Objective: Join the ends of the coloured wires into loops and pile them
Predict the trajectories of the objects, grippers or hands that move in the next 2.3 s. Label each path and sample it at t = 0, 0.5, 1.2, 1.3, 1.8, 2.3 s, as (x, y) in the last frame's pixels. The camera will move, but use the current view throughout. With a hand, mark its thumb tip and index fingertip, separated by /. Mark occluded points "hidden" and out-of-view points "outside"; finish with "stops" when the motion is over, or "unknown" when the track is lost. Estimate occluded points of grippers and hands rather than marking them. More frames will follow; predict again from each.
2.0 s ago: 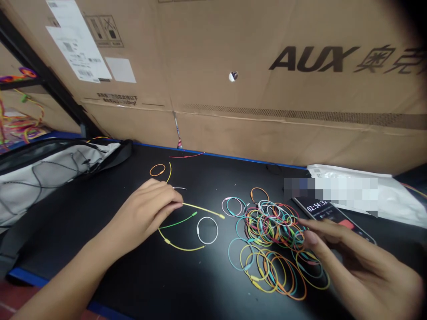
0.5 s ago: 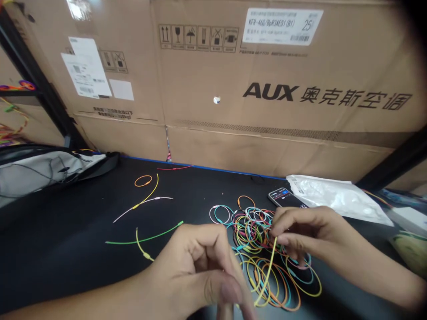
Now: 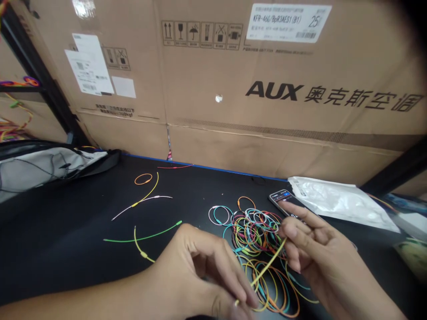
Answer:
pale yellow wire: (267, 267) (253, 254) (233, 278) (233, 277) (233, 278) (233, 281)
left hand: outside/(241, 297) outside/(248, 303) outside/(244, 294) (266, 319)/(245, 293) (263, 316)/(245, 297) (253, 299)/(248, 301)
right hand: (283, 225)/(280, 214) (283, 252)/(285, 252) (253, 299)/(259, 305) (251, 299)/(258, 305) (249, 299)/(253, 308) (248, 303)/(252, 301)

